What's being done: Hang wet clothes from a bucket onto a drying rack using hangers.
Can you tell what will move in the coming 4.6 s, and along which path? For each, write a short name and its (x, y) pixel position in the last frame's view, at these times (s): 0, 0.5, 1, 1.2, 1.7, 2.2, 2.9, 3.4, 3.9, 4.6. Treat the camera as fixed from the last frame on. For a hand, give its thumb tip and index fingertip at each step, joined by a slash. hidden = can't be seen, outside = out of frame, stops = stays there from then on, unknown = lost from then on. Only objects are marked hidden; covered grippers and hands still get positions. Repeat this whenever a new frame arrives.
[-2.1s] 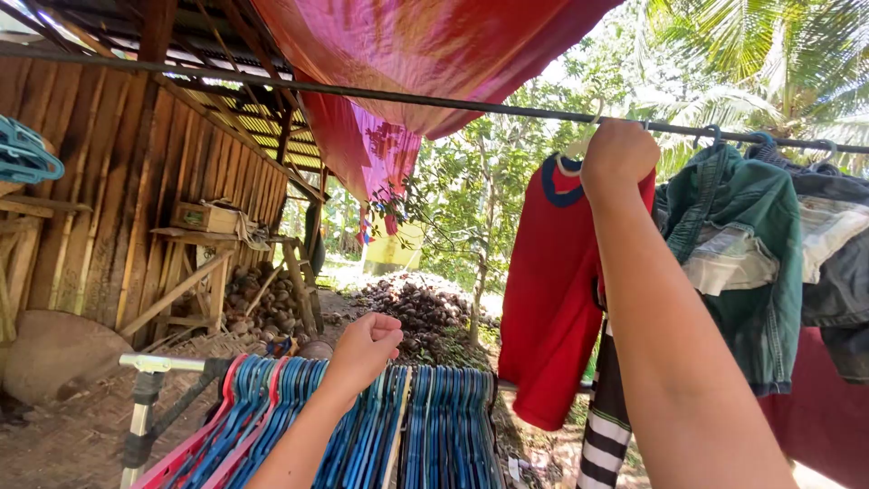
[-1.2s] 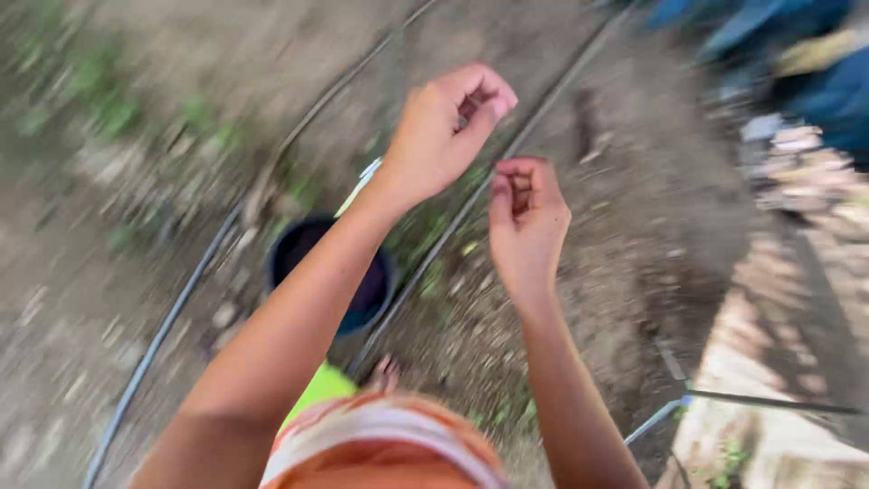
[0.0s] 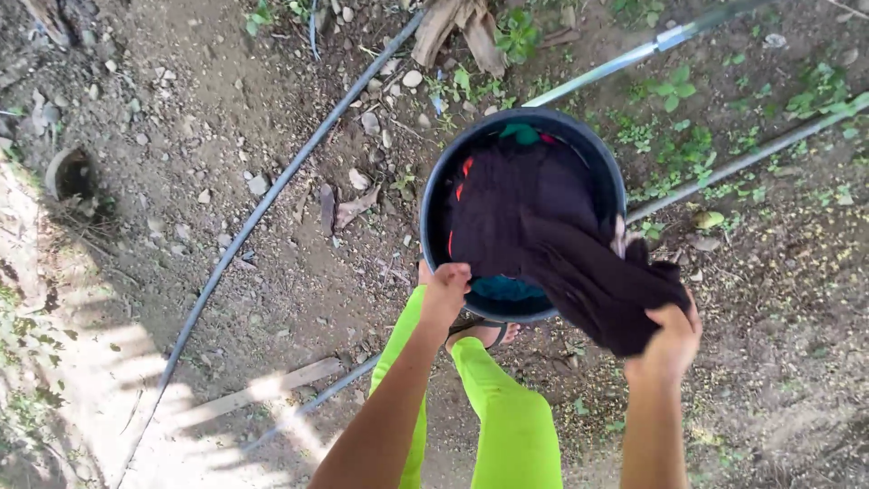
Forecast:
black collared shirt: (563, 190) (563, 190) (514, 197) (549, 245) (636, 348) (610, 320) hidden hidden hidden hidden
dark garment with pale pink lining: (597, 278) (438, 279) (376, 208) (386, 206) (463, 202) (444, 230) stops
left hand: (465, 268)/(467, 269) (415, 260)/(432, 253) (403, 215)/(394, 203) (402, 208)/(372, 186) (525, 263)/(524, 185) (565, 227)/(562, 202) outside unknown
right hand: (652, 312)/(661, 271) (535, 250)/(557, 237) (449, 255)/(473, 238) (527, 298)/(548, 280) (670, 406)/(667, 386) (614, 357)/(618, 330) outside unknown

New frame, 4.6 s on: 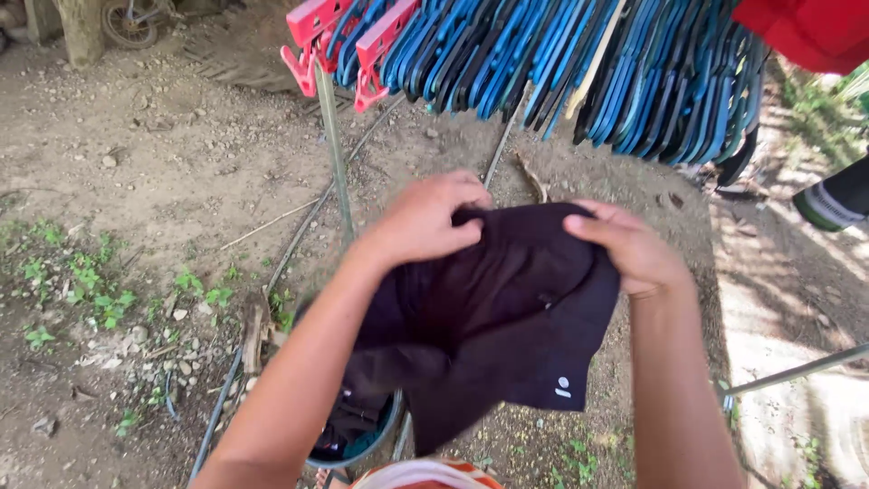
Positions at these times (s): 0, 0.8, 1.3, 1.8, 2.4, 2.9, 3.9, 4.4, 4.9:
black collared shirt: (496, 312) (509, 311) (458, 308) (455, 300) (452, 303) (405, 291) (502, 310) (528, 259) (513, 292)
cream plastic hanger: (595, 61) (595, 61) (608, 61) (605, 77) (616, 162) (568, 294) (548, 281) (599, 246) (583, 248)
left hand: (485, 232)/(481, 217) (505, 241)/(505, 236) (467, 216)/(473, 212) (457, 208)/(462, 216) (465, 223)/(468, 224) (442, 222)/(437, 208) (443, 293)/(460, 261) (541, 266)/(527, 218) (462, 209)/(480, 186)
right hand: (569, 225)/(546, 211) (562, 214)/(545, 210) (580, 72)/(617, 67) (597, 71)/(597, 82) (607, 179)/(617, 168) (580, 263)/(589, 270) (587, 228)/(599, 253) (586, 229)/(622, 258) (561, 241)/(608, 257)

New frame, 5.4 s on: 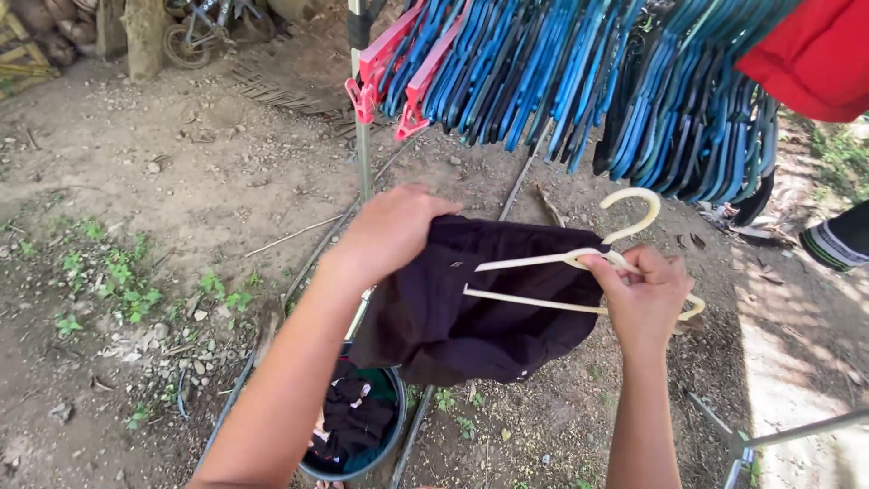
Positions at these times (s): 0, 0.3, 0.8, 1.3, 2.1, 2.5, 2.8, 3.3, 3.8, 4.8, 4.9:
black collared shirt: (468, 302) (500, 297) (484, 288) (502, 295) (554, 294) (581, 294) (643, 127) outside outside hidden hidden
cream plastic hanger: (570, 276) (590, 265) (589, 236) (556, 251) (586, 200) (557, 180) outside outside outside hidden hidden
left hand: (417, 207)/(453, 187) (500, 264)/(519, 234) (491, 206)/(501, 185) (453, 215)/(503, 185) (494, 235)/(489, 167) (475, 163)/(476, 139) (521, 105)/(506, 37) (428, 56)/(417, 48) (436, 24)/(420, 22) (355, 188)/(353, 180) (342, 267)/(340, 264)
right hand: (582, 259)/(618, 277) (552, 266)/(583, 272) (615, 299)/(641, 305) (675, 270)/(691, 267) (630, 256)/(641, 249) (662, 214)/(668, 188) outside outside outside (384, 211)/(386, 205) (387, 284)/(391, 270)

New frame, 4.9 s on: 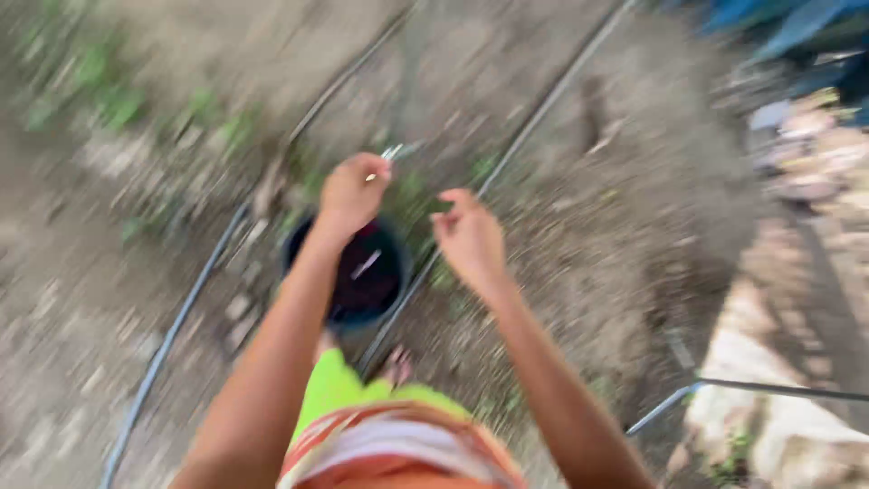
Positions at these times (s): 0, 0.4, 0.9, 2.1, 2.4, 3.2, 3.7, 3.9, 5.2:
dark garment with pale pink lining: (364, 269) (364, 269) (360, 271) (310, 364) (325, 340) (341, 317) stops
dark garment with orange trim: hidden (325, 229) (325, 229) (354, 247) (331, 264) stops
teal polo shirt: hidden (357, 303) (357, 303) (357, 303) (377, 303) (427, 299) (488, 309) (536, 334) (606, 304)
left hand: (384, 173)/(382, 168) (324, 307)/(324, 299) (341, 308)/(346, 313) (318, 310)/(310, 302) (333, 301)/(318, 289) (397, 300)/(418, 300) (450, 231)/(450, 243) (480, 280)/(438, 242) (655, 147)/(654, 139)
right hand: (435, 214)/(443, 198) (398, 327)/(410, 306) (372, 268)/(380, 256) (353, 281)/(371, 262) (394, 307)/(399, 284) (506, 314)/(489, 294) (523, 300)/(530, 291) (616, 277)/(619, 268) (583, 268)/(605, 245)

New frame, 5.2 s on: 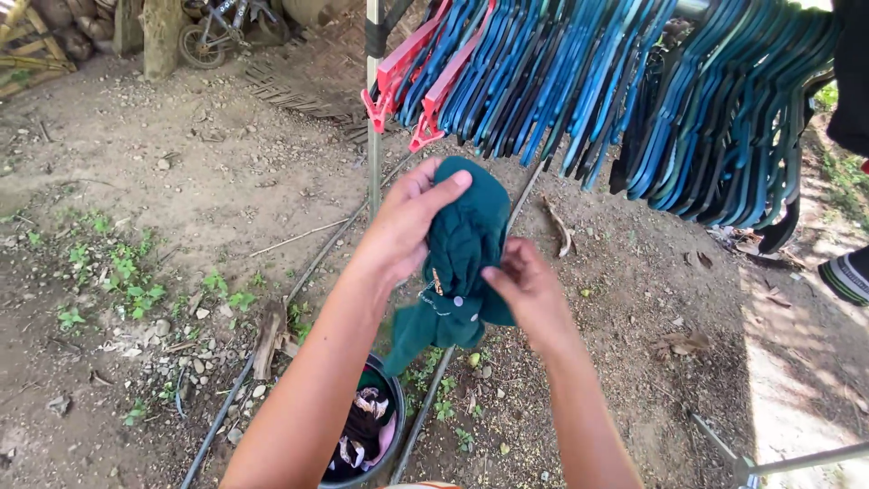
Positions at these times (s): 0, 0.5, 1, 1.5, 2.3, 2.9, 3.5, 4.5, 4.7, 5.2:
teal polo shirt: (455, 265) (453, 286) (525, 260) (534, 326) (434, 237) (422, 272) (414, 261) (438, 254) (425, 284) (442, 265)
light blue plastic hanger: hidden hidden hidden hidden hidden (618, 127) (622, 122) (619, 157) (618, 122) (578, 267)
left hand: (465, 178)/(469, 175) (447, 179)/(441, 173) (454, 196)/(455, 175) (476, 268)/(515, 248) (428, 193)/(453, 168) (423, 198)/(456, 174) (427, 199)/(455, 181) (440, 212)/(472, 188) (438, 220)/(465, 200) (411, 231)/(468, 191)
right hand: (485, 274)/(495, 254) (508, 291)/(522, 277) (616, 192)/(609, 193) (618, 225)/(604, 231) (610, 121)/(617, 118) (601, 120)/(618, 105) (587, 99)/(617, 139) (618, 199)/(640, 160) (634, 144)/(641, 123) (615, 281)/(597, 255)

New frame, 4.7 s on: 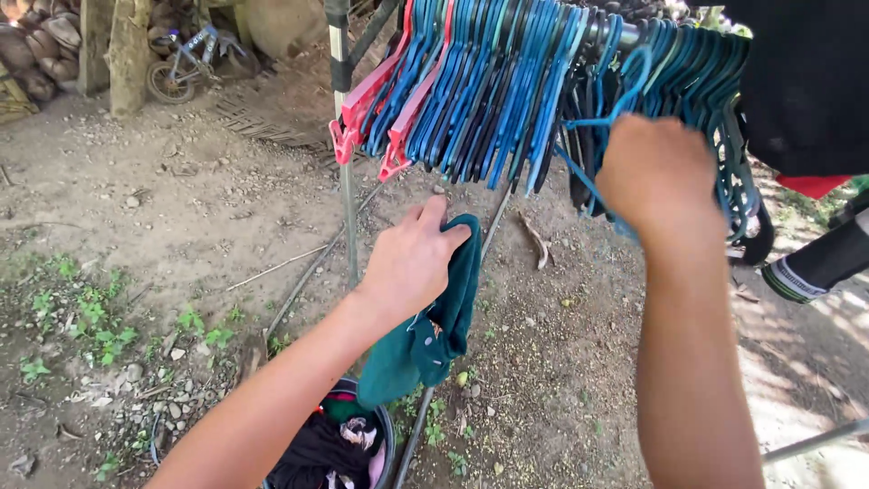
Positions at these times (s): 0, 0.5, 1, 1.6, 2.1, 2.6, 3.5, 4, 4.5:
teal polo shirt: (432, 319) (446, 297) (424, 310) (459, 276) (436, 303) (520, 275) (531, 263) (462, 299) (507, 281)
light blue plastic hanger: (608, 143) (585, 290) (547, 290) (519, 220) (444, 222) (493, 235) (559, 168) (540, 178) (562, 155)
left hand: (439, 253)/(465, 230) (412, 266)/(467, 221) (423, 266)/(467, 220) (453, 207)/(470, 179) (380, 219)/(410, 202) (439, 244)/(481, 218) (474, 185)/(450, 167) (461, 150)/(433, 142) (468, 134)/(457, 117)
right hand: (627, 164)/(630, 142) (624, 302)/(603, 276) (572, 316)/(556, 275) (456, 357)/(469, 319) (551, 325)/(563, 317) (576, 190)/(572, 180) (626, 181)/(633, 153) (609, 214)/(605, 184) (635, 191)/(635, 168)

